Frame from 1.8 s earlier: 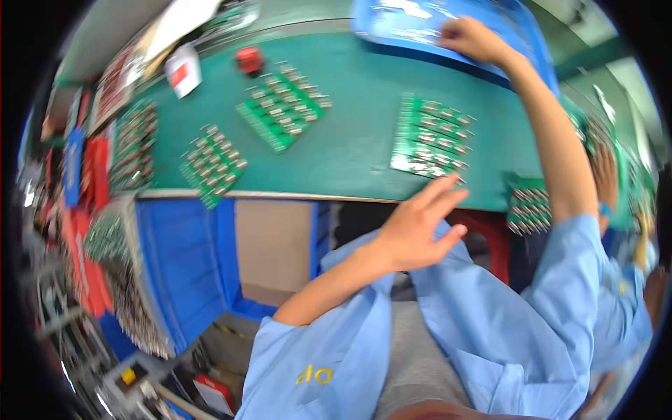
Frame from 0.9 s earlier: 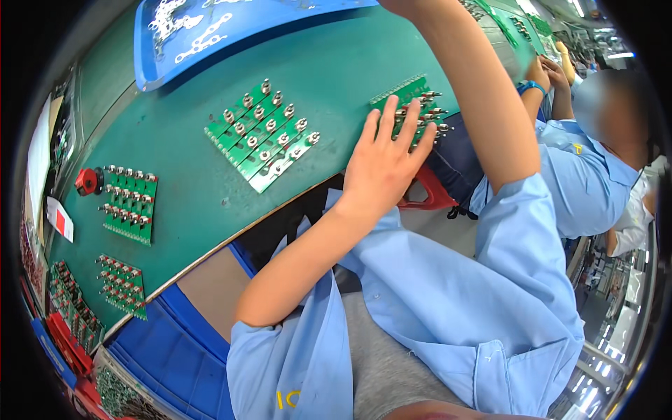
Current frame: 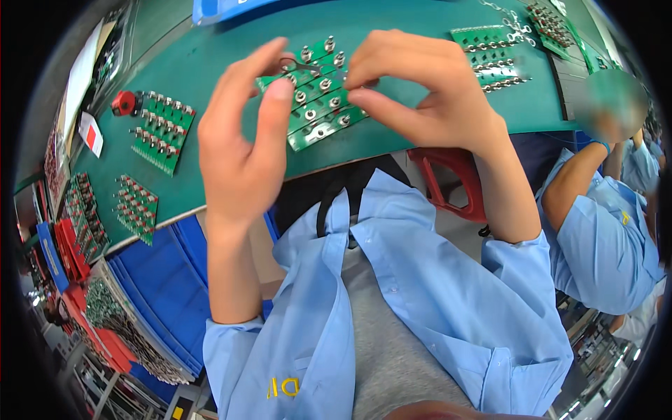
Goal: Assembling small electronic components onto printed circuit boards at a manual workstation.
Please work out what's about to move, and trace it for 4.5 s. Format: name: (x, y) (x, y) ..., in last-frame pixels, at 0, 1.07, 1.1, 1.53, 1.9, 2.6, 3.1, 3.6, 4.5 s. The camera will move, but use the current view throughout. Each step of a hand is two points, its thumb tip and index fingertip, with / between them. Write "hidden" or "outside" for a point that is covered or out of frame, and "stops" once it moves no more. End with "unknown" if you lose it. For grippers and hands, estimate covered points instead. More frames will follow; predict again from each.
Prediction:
green circuit board with metal switches: (313, 94) (301, 96) (303, 95) (286, 79) (305, 68) stops
three-hole metal bracket: (313, 68) (330, 54) (330, 54) (335, 50) (335, 42) hidden hidden hidden hidden
left hand: (282, 91)/(284, 58) (287, 138)/(299, 107) (271, 130)/(285, 98) (257, 109)/(242, 82) (241, 42)/(246, 22) (241, 49)/(241, 42) (246, 56)/(245, 51) (238, 68)/(242, 57) (254, 76)/(259, 58)
right hand: (363, 99)/(356, 91) (363, 57)/(352, 43) (360, 61)/(349, 50) (351, 64)/(341, 54) (353, 52)/(343, 43) (288, 23)/(286, 21) (295, 23)/(293, 25) (287, 29)/(287, 32) (295, 26)/(295, 25)

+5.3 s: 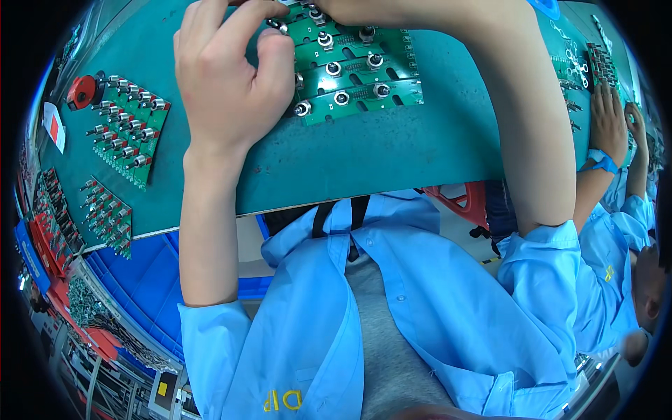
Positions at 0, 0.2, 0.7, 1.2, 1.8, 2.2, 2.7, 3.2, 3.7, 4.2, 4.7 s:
three-hole metal bracket: hidden hidden outside (298, 9) stops
three-hole metal bracket: hidden hidden hidden outside outside outside (299, 2) (304, 14) (307, 19) stops
left hand: (225, 98)/(231, 87) (225, 95)/(230, 82) (270, 29)/(281, 10) (265, 12)/outside (288, 33)/(296, 13) (281, 6)/outside (240, 18)/(246, 4) (272, 29)/(268, 17) (275, 38)/(272, 23) (247, 65)/(261, 41) (272, 71)/(271, 34)
right hand: outside (319, 37)/(300, 42) (381, 2)/(378, 2) outside outside outside outside (340, 27)/(337, 37) outside outside (336, 10)/(325, 4)

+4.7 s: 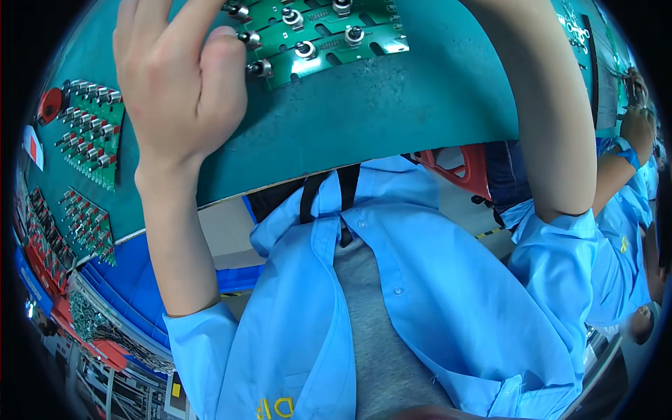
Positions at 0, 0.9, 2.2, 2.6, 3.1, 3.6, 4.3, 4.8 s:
left hand: (232, 32)/outside (225, 47)/(245, 11) (231, 43)/outside (238, 37)/outside (248, 39)/outside (237, 28)/outside (247, 6)/outside (234, 6)/outside

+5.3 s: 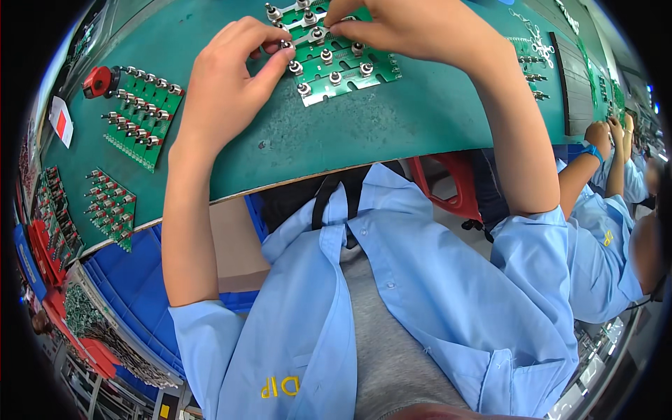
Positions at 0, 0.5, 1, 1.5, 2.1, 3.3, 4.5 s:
three-hole metal bracket: hidden hidden hidden hidden outside (344, 21) (323, 64)
left hand: (285, 54)/(285, 44) (282, 55)/(285, 42) (279, 57)/(282, 41) (284, 61)/(284, 45) (259, 77)/(264, 63) (306, 35)/(318, 0) (291, 74)/(294, 61)
right hand: (339, 40)/(342, 43) (322, 49)/(327, 51) (321, 49)/(324, 50) outside outside (336, 13)/(318, 19) (355, 44)/(344, 35)

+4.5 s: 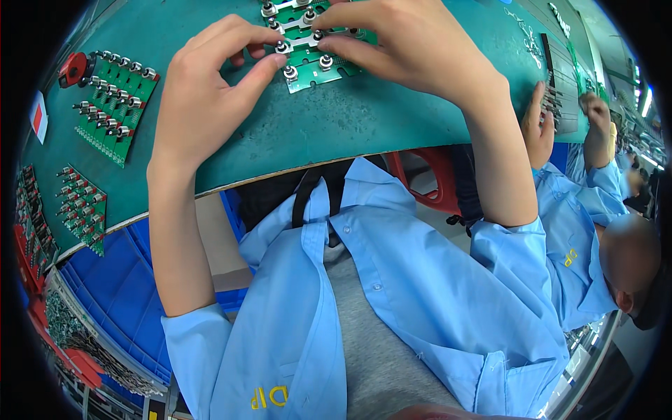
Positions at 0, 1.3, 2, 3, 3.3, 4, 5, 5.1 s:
three-hole metal bracket: hidden hidden outside outside outside hidden outside (330, 2)
left hand: (274, 59)/(278, 45) (275, 68)/(277, 52) (245, 83)/(249, 69) (288, 66)/(300, 54) (336, 17)/(349, 6) unknown
right hand: (345, 29)/(334, 19) outside outside outside outside unknown

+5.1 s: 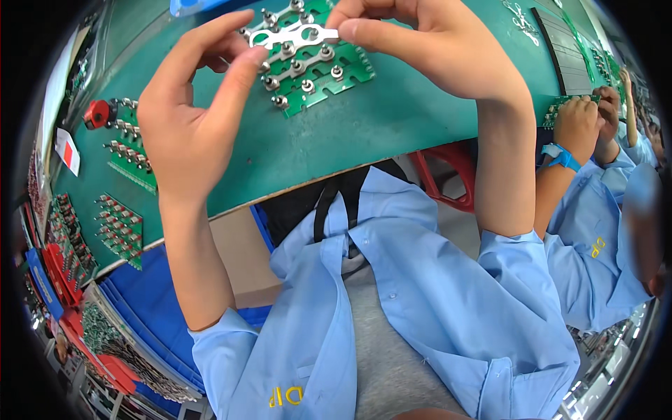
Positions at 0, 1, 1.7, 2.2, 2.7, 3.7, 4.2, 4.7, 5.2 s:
green circuit board with metal switches: (309, 57) (309, 57) (309, 57) (309, 57) (309, 57) (392, 37) (465, 32) stops
three-hole metal bracket: (272, 19) hidden hidden hidden hidden (360, 13) outside stops
three-hole metal bracket: hidden hidden hidden hidden hidden (376, 20) (451, 12) stops
three-hole metal bracket: (288, 52) (288, 52) (288, 52) (288, 52) (288, 52) (390, 33) (457, 26) stops
three-hole metal bracket: (298, 68) (298, 68) (298, 68) (298, 68) (298, 68) (400, 53) (464, 42) stops
three-hole metal bracket: (295, 36) (310, 86) (312, 83) (315, 83) (310, 88) (413, 71) (471, 60) stops
left hand: (255, 53)/(255, 25) (282, 110)/(282, 95) (283, 110)/(282, 94) (283, 108)/(281, 91) (282, 112)/(284, 94) (258, 134)/(261, 97) (206, 143)/(190, 116) (177, 171)/(155, 158) (167, 154)/(157, 146)
right hand: (329, 19)/(317, 20) (331, 98)/(326, 93) (314, 107)/(309, 98) (327, 105)/(330, 96) (340, 88)/(351, 81) (425, 34)/(440, 47) outside outside (389, 157)/(350, 165)

